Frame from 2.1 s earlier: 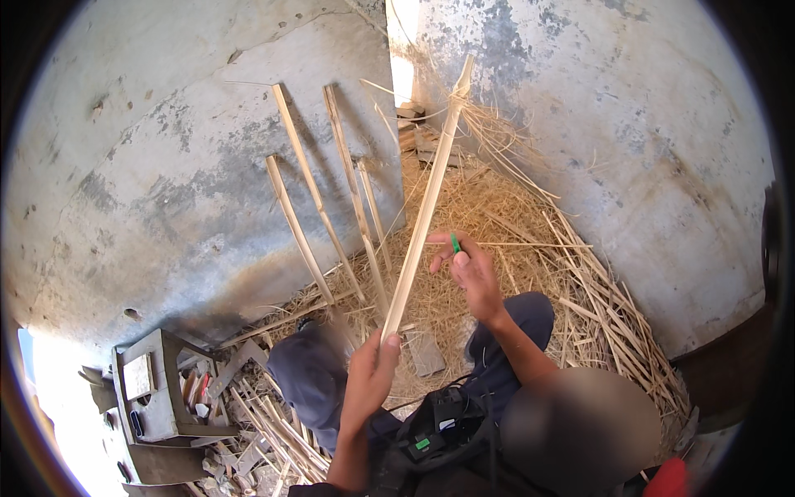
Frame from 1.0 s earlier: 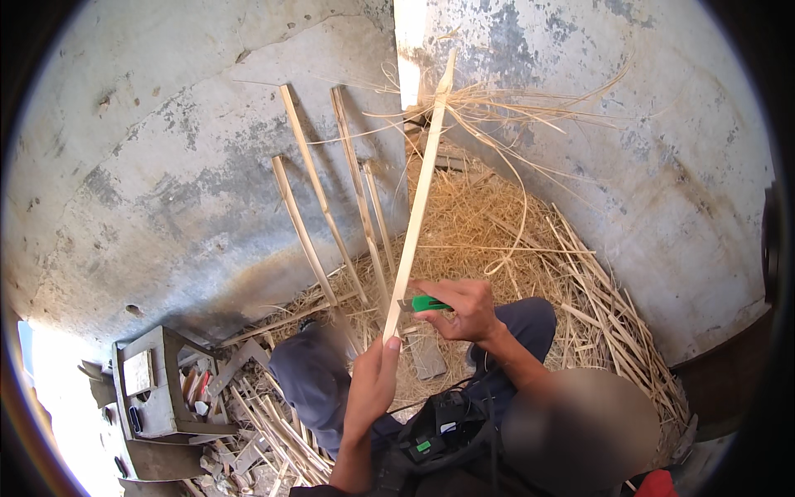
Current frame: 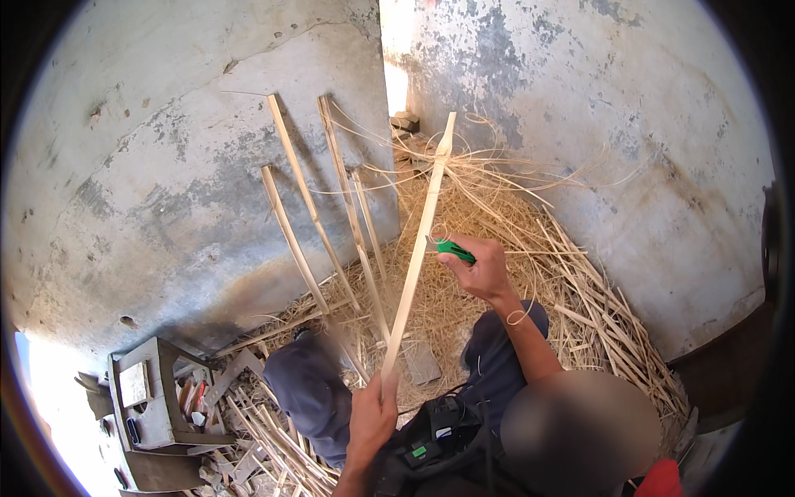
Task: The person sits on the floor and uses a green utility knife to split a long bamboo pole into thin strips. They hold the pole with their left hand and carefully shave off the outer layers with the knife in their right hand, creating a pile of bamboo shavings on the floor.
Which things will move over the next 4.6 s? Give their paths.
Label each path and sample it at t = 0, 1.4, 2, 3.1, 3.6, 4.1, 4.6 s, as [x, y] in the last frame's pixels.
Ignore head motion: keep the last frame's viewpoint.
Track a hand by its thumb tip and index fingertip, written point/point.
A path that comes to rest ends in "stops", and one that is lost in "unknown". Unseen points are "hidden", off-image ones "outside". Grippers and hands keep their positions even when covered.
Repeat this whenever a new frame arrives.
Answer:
long split bamboo pole with frayed tip: [420, 245] [429, 257] [428, 238] [411, 192] [408, 194] stops
green utility knife: [453, 250] [474, 232] [443, 277] [415, 336] [415, 333] [413, 325] [430, 327]
left hand: [394, 376]/[393, 378] [392, 385]/[388, 389] [400, 369]/[391, 362] [407, 357]/[396, 340] [398, 351]/[396, 343] [388, 354]/[389, 359] [391, 356]/[386, 354]
right hand: [439, 255]/[440, 232] [471, 219]/[455, 208] [417, 281]/[410, 276] [404, 350]/[410, 328] [402, 345]/[410, 323] [409, 324]/[417, 306] [416, 339]/[423, 320]

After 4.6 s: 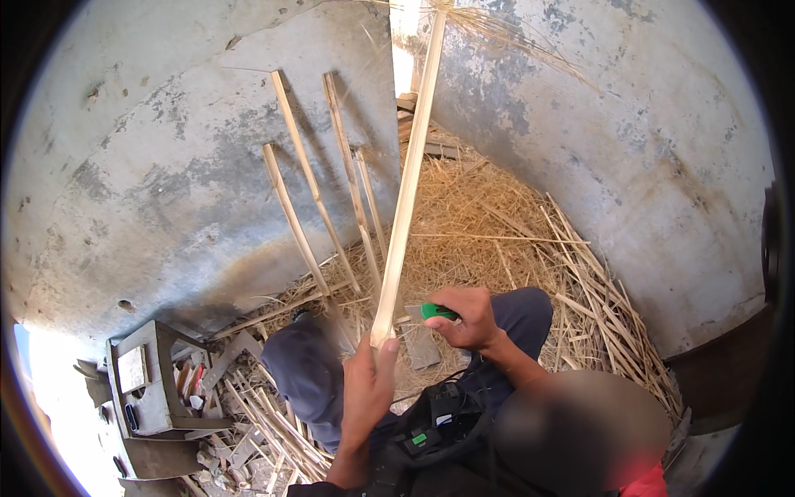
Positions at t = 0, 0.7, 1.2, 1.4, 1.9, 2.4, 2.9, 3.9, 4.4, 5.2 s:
long split bamboo pole with frayed tip: [411, 176] [421, 179] [417, 183] [450, 209] [428, 185] [422, 188] [419, 188] [436, 187] [428, 184] [419, 190]
green utility knife: [434, 311] [416, 321] [414, 311] [500, 218] [424, 325] [419, 322] [423, 302] [421, 333] [419, 329] [467, 274]
left hand: [393, 340]/[388, 338] [400, 347]/[396, 341] [396, 346]/[393, 344] [402, 370]/[399, 368] [393, 353]/[399, 352] [394, 354]/[396, 365] [394, 356]/[391, 363] [408, 354]/[388, 356] [402, 354]/[389, 348] [391, 363]/[389, 361]
right hand: [420, 323]/[426, 303] [405, 335]/[419, 309] [405, 322]/[418, 300] [488, 218]/[487, 225] [410, 339]/[419, 316] [408, 335]/[422, 310] [417, 299]/[429, 282] [408, 346]/[416, 324] [406, 341]/[418, 319] [450, 277]/[454, 269]

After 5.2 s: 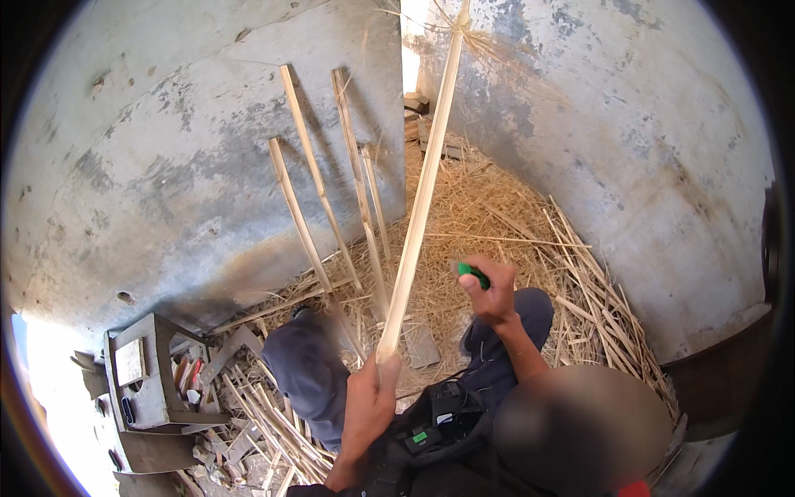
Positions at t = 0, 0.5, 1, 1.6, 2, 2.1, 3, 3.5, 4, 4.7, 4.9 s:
long split bamboo pole with frayed tip: [426, 189] [436, 183] [431, 186] [415, 190] [461, 198] [448, 205] [435, 180] [427, 184] [419, 185] [449, 193] [444, 194]
green utility knife: [472, 273] [425, 331] [421, 330] [423, 307] [486, 226] [501, 216] [427, 318] [425, 316] [420, 314] [459, 272] [458, 275]
left hand: [395, 361]/[392, 359] [395, 356]/[401, 344] [394, 352]/[401, 355] [385, 356]/[389, 369] [396, 371]/[394, 380] [393, 370]/[390, 375] [398, 356]/[396, 348] [395, 356]/[393, 349] [393, 361]/[391, 354] [405, 360]/[398, 356] [405, 345]/[392, 337]
right hand: [455, 277]/[460, 268] [411, 347]/[420, 324] [409, 343]/[420, 320] [409, 322]/[425, 300] [469, 234]/[470, 236] [494, 220]/[485, 226] [413, 332]/[426, 307] [412, 329]/[427, 304] [409, 323]/[421, 304] [426, 284]/[419, 273] [422, 281]/[417, 271]

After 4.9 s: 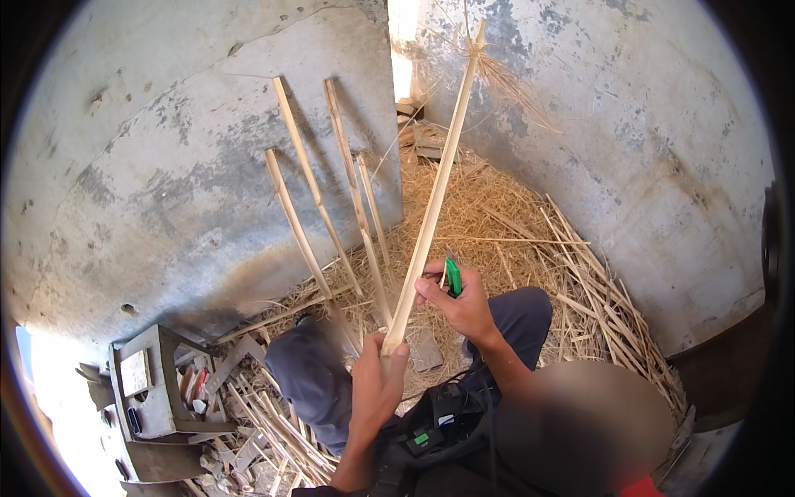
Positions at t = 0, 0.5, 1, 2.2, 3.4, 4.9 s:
long split bamboo pole with frayed tip: [437, 198] [418, 177] [408, 173] [429, 177] [435, 188] [430, 188]
green utility knife: [453, 276] [451, 306] [453, 355] [425, 318] [421, 328] [424, 314]
left hand: [404, 347]/[391, 339] [397, 330]/[394, 328] [383, 327]/[393, 334] [389, 336]/[397, 352] [383, 342]/[386, 351] [380, 351]/[380, 360]
right hand: [418, 284]/[414, 274] [432, 317]/[431, 287] [440, 374]/[436, 332] [409, 330]/[421, 307] [411, 338]/[423, 316] [412, 325]/[426, 304]

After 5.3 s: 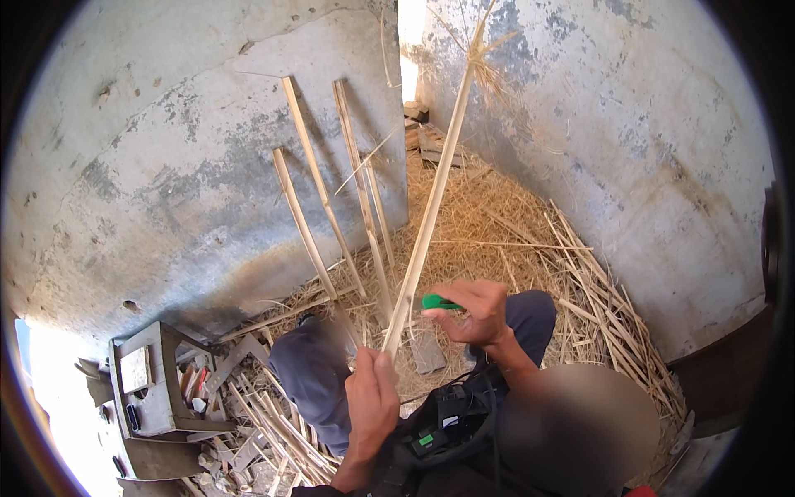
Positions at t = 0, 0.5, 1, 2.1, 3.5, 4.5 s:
long split bamboo pole with frayed tip: [437, 193] [429, 204] [446, 199] [440, 195] [469, 212] [448, 189]
green utility knife: [436, 302] [477, 244] [460, 278] [445, 296] [493, 240] [434, 312]
left hand: [383, 356]/[386, 367] [379, 363]/[384, 379] [405, 360]/[405, 364] [401, 359]/[392, 371] [403, 374]/[404, 379] [394, 350]/[388, 333]
right hand: [426, 307]/[434, 292] [469, 254]/[465, 247] [423, 293]/[422, 277] [431, 306]/[440, 284] [457, 249]/[453, 234] [423, 324]/[432, 302]

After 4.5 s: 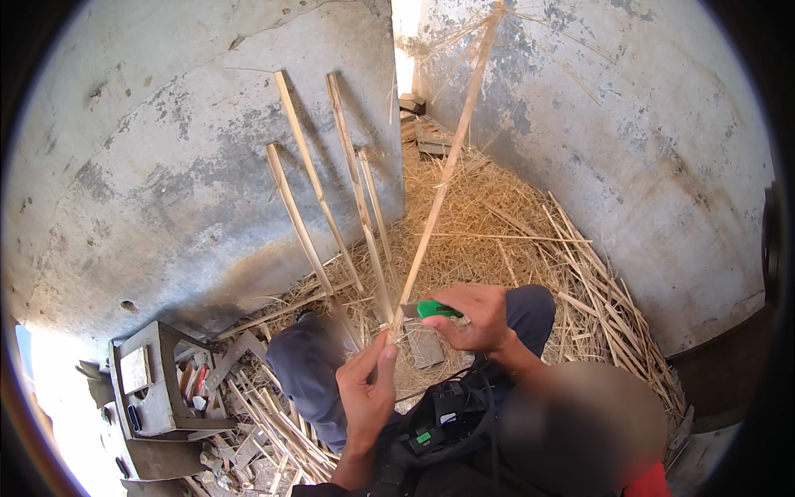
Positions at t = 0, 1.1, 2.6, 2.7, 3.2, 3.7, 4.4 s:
long split bamboo pole with frayed tip: [445, 183] [448, 219] [439, 196] [440, 193] [437, 191] [434, 192] [454, 215]
green utility knife: [431, 309] [487, 215] [452, 290] [437, 308] [427, 316] [426, 311] [491, 219]
left hand: [391, 348]/[384, 330] [390, 374]/[385, 359] [388, 358]/[401, 362] [390, 356]/[401, 369] [388, 353]/[398, 353] [387, 355]/[395, 356] [389, 376]/[397, 375]
right hand: [419, 322]/[429, 299] [469, 216]/[475, 207] [438, 294]/[443, 278] [425, 317]/[433, 297] [416, 329]/[429, 306] [417, 323]/[428, 301] [467, 227]/[474, 223]

